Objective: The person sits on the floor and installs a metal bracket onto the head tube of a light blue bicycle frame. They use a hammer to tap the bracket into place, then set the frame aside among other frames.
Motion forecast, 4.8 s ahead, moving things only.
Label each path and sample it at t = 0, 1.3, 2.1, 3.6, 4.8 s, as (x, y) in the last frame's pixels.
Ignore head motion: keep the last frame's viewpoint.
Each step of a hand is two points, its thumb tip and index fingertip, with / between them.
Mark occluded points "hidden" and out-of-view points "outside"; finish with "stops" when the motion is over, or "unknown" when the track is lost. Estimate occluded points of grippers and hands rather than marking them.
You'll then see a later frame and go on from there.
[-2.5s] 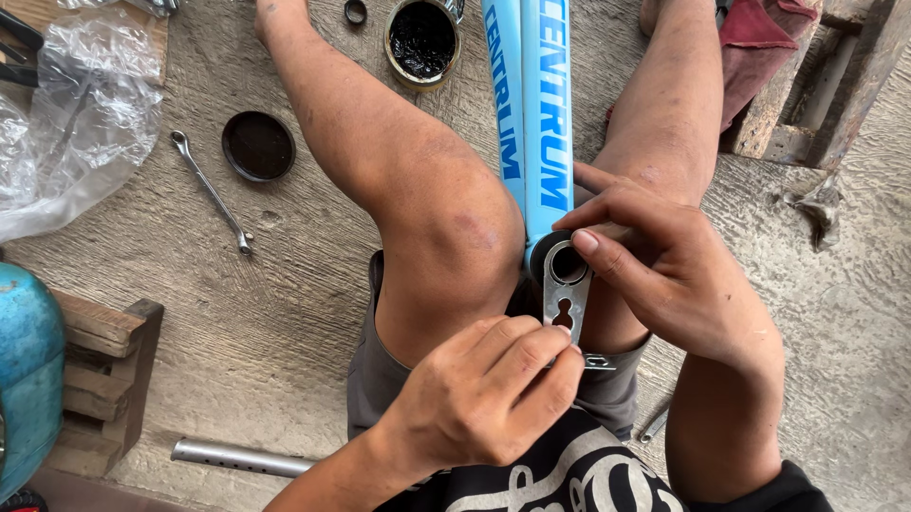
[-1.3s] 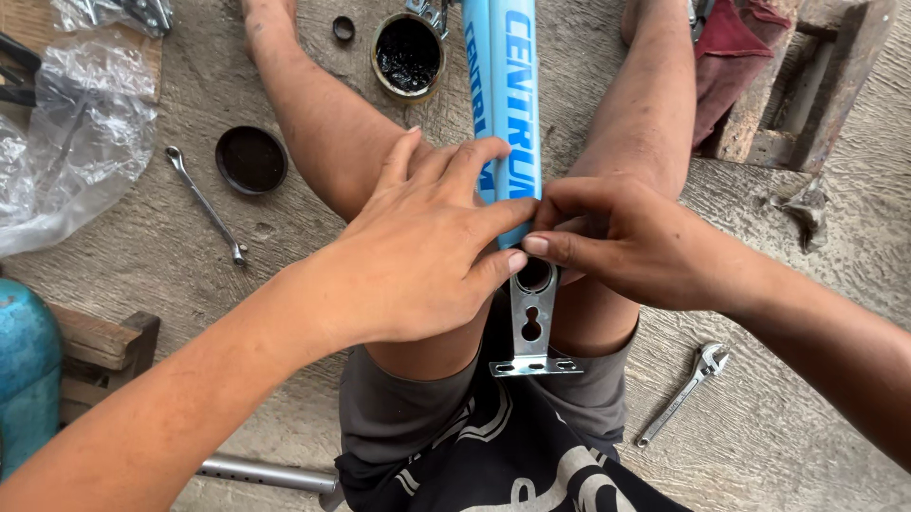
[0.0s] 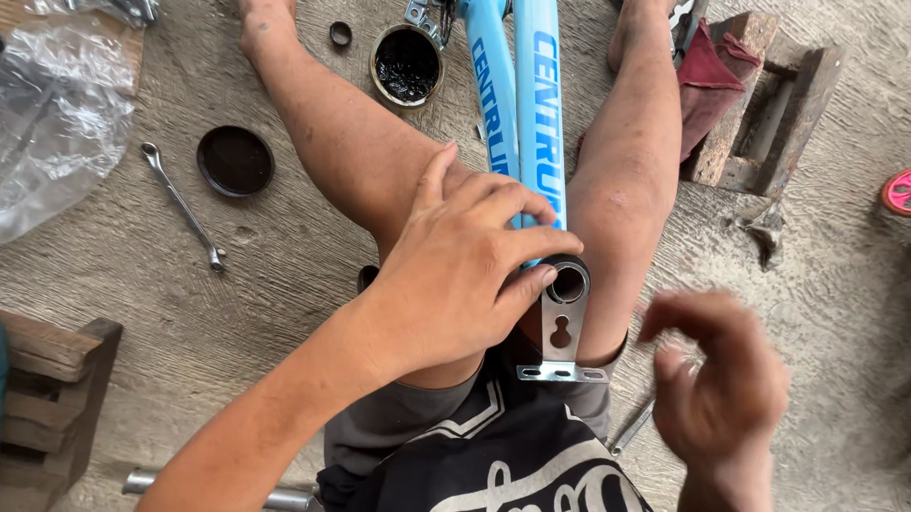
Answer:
silver metal bracket: (562, 321) (598, 278) (594, 259) (533, 216) (589, 260)
light blue bicycle frame: (530, 92) (530, 101) (533, 96) (519, 6) (524, 67)
left hand: (551, 276)/(571, 248) (561, 296)/(560, 239) (565, 294)/(554, 244) (537, 285)/(540, 247) (556, 287)/(562, 249)
right hand: (629, 329)/(650, 286) (658, 277)/(635, 258) (629, 222)/(621, 206) (508, 196)/(497, 178) (608, 222)/(628, 220)

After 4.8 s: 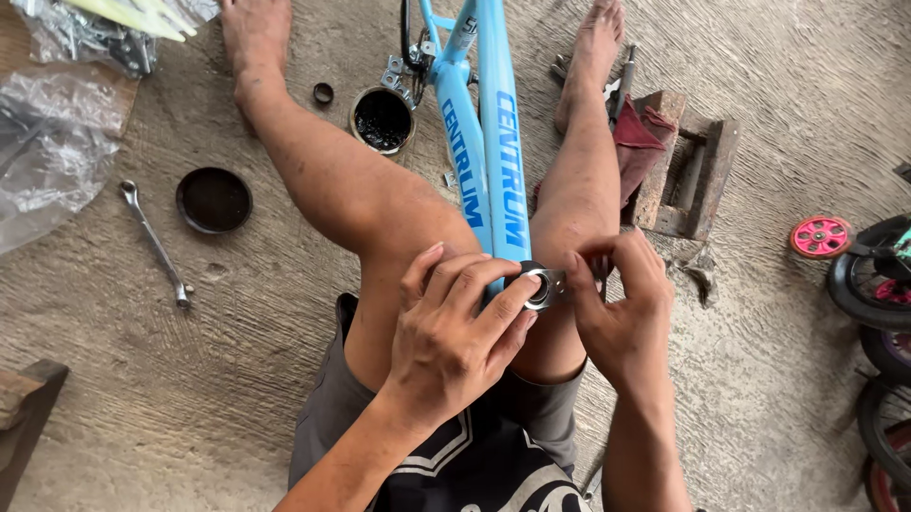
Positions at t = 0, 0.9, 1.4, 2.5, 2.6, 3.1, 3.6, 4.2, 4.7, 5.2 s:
silver metal bracket: (555, 286) (541, 323) (546, 325) (538, 331) (531, 330) (533, 330) (534, 331) (527, 325) (535, 340) (547, 343)
light blue bicycle frame: (491, 128) (494, 139) (493, 137) (496, 143) (496, 143) (494, 145) (495, 146) (495, 142) (494, 150) (494, 150)
left hand: (529, 311)/(532, 275) (523, 310)/(539, 263) (528, 317)/(542, 272) (520, 316)/(533, 291) (520, 316)/(533, 289) (519, 320)/(534, 290) (521, 313)/(536, 276) (539, 258)/(535, 216) (544, 289)/(539, 254) (536, 287)/(541, 254)
right hand: (569, 254)/(584, 252) (515, 375)/(549, 328) (547, 381)/(557, 337) (526, 378)/(548, 341) (514, 380)/(538, 345) (527, 376)/(541, 347) (527, 381)/(542, 335) (521, 377)/(533, 343) (525, 394)/(534, 361) (555, 407)/(559, 373)

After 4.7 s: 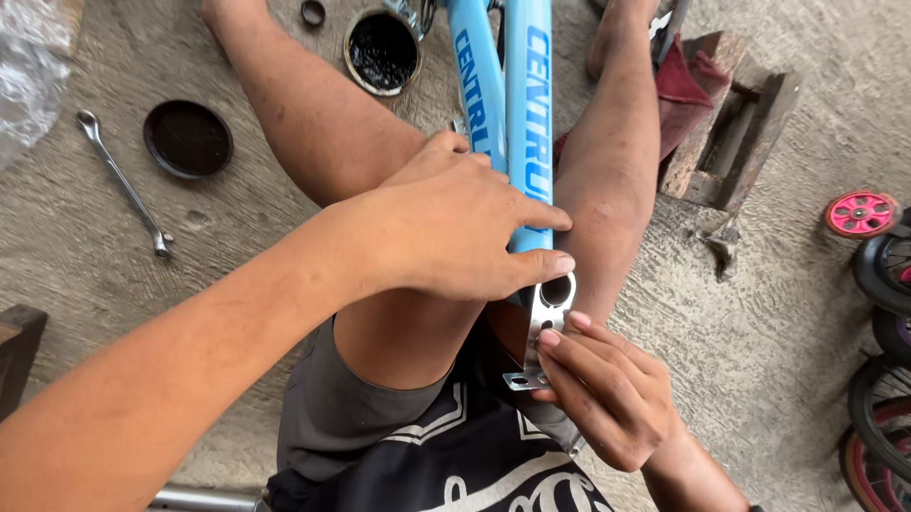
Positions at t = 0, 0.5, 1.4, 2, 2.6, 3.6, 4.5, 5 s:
silver metal bracket: (547, 324) (561, 332) (551, 332) (547, 331) (544, 329) (539, 328) (549, 332) (424, 413)
left hand: (564, 272)/(560, 224) (555, 269)/(563, 225) (545, 272)/(560, 229) (542, 268)/(550, 228) (550, 268)/(556, 230) (527, 309)/(556, 236) (536, 326)/(558, 251) (499, 309)/(566, 245)
right hand: (529, 382)/(543, 348) (564, 407)/(571, 367) (542, 399)/(554, 359) (545, 383)/(549, 356) (550, 378)/(550, 352) (539, 386)/(543, 354) (547, 389)/(552, 363) (452, 467)/(447, 445)

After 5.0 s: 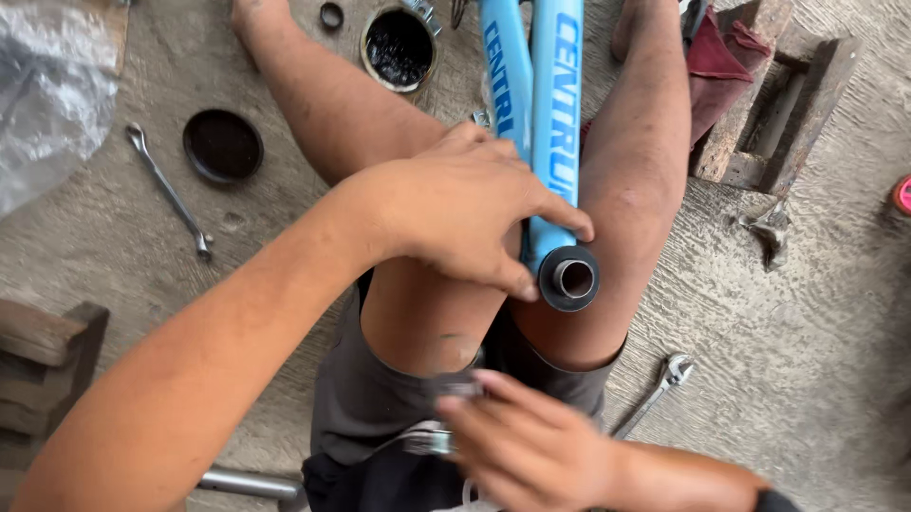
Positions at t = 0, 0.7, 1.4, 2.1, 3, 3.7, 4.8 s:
silver metal bracket: (447, 405) (556, 308) (543, 311) (574, 317) (571, 319) (550, 307) (580, 325)
left hand: (519, 302)/(588, 235) (563, 278)/(575, 226) (570, 262)/(571, 242) (566, 264)/(584, 259) (584, 254)/(582, 258) (593, 253)/(580, 249) (586, 275)/(580, 257)
right hand: (475, 459)/(469, 437) (545, 369)/(549, 344) (513, 365)/(532, 342) (603, 378)/(585, 338) (592, 381)/(570, 358) (529, 365)/(524, 324) (632, 397)/(591, 367)

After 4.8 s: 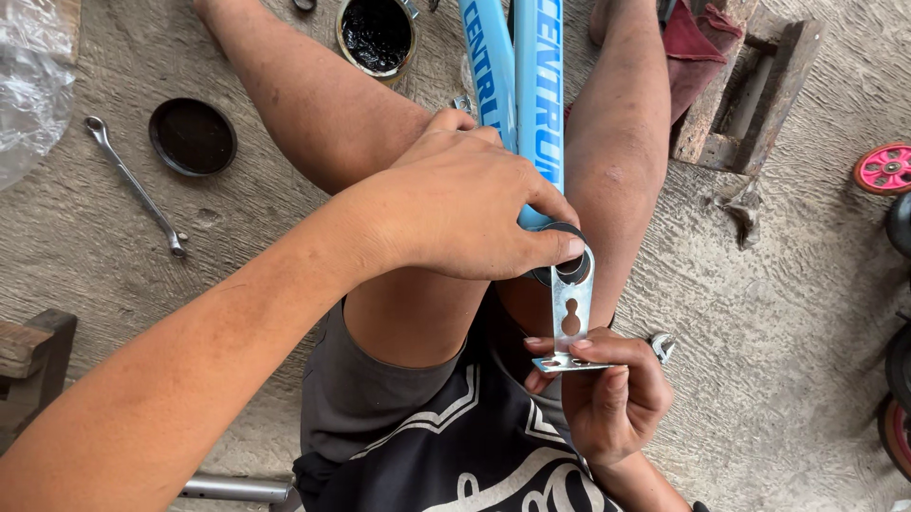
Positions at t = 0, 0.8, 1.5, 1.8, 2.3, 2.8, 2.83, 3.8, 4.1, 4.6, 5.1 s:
silver metal bracket: (571, 306) (560, 304) (556, 303) (559, 306) (552, 318) (544, 317) (545, 318) (528, 312) (528, 306) (527, 332) (565, 345)
light blue bicycle frame: (528, 77) (527, 80) (529, 76) (529, 80) (525, 96) (525, 106) (526, 108) (527, 103) (531, 97) (531, 90) (535, 86)
left hand: (576, 255)/(568, 238) (558, 235)/(564, 247) (533, 335)/(565, 299) (542, 353)/(557, 331) (537, 361)/(546, 351) (509, 365)/(529, 344) (508, 368)/(528, 345) (472, 359)/(502, 339) (478, 348)/(495, 329) (553, 398)/(533, 380) (548, 387)/(565, 384)
right hand: (624, 374)/(582, 347) (637, 373)/(563, 352) (573, 249)/(565, 200) (569, 240)/(554, 226) (552, 254)/(549, 245) (554, 257)/(546, 250) (555, 257)/(545, 249) (567, 273)/(539, 235) (563, 276)/(545, 237) (567, 296)/(559, 251) (594, 373)/(568, 334)

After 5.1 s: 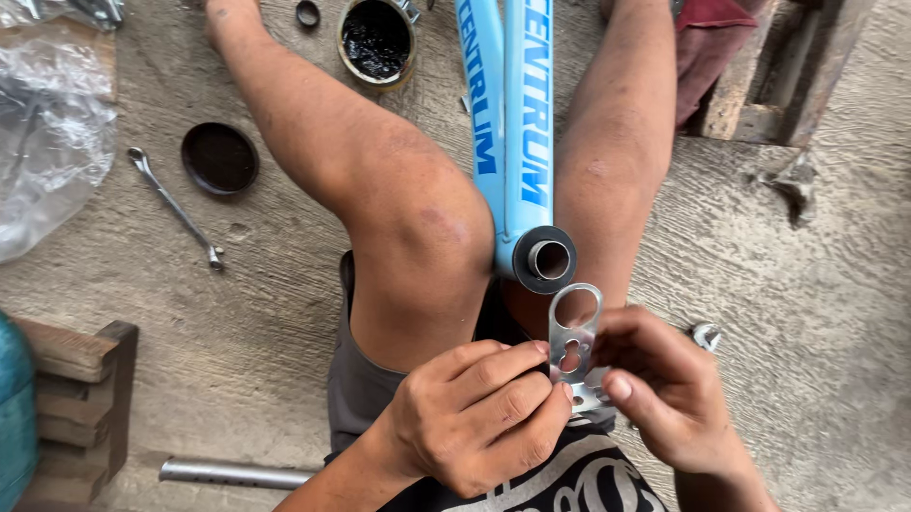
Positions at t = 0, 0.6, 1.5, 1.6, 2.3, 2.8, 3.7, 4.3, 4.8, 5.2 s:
silver metal bracket: (572, 346) (565, 321) (564, 267) (565, 266) (563, 277) (572, 237) (570, 239) (576, 241) (559, 264) (554, 271)
light blue bicycle frame: (518, 82) (518, 82) (517, 72) (519, 71) (500, 5) outside outside outside (514, 11) (515, 15)
left hand: (550, 392)/(565, 389) (528, 338)/(533, 317) (554, 222)/(561, 191) (553, 223)/(562, 192) (566, 263)/(567, 226) (587, 204)/(592, 176) (599, 183)/(599, 167) (579, 198)/(591, 172) (574, 205)/(560, 220) (579, 208)/(559, 220)
right hand: (606, 374)/(581, 333) (552, 360)/(578, 336) (584, 312)/(586, 292) (584, 313)/(586, 293) (580, 313)/(585, 295) (207, 66)/outside (120, 124)/outside (576, 269)/(599, 225) (572, 300)/(578, 282) (566, 284)/(536, 295)

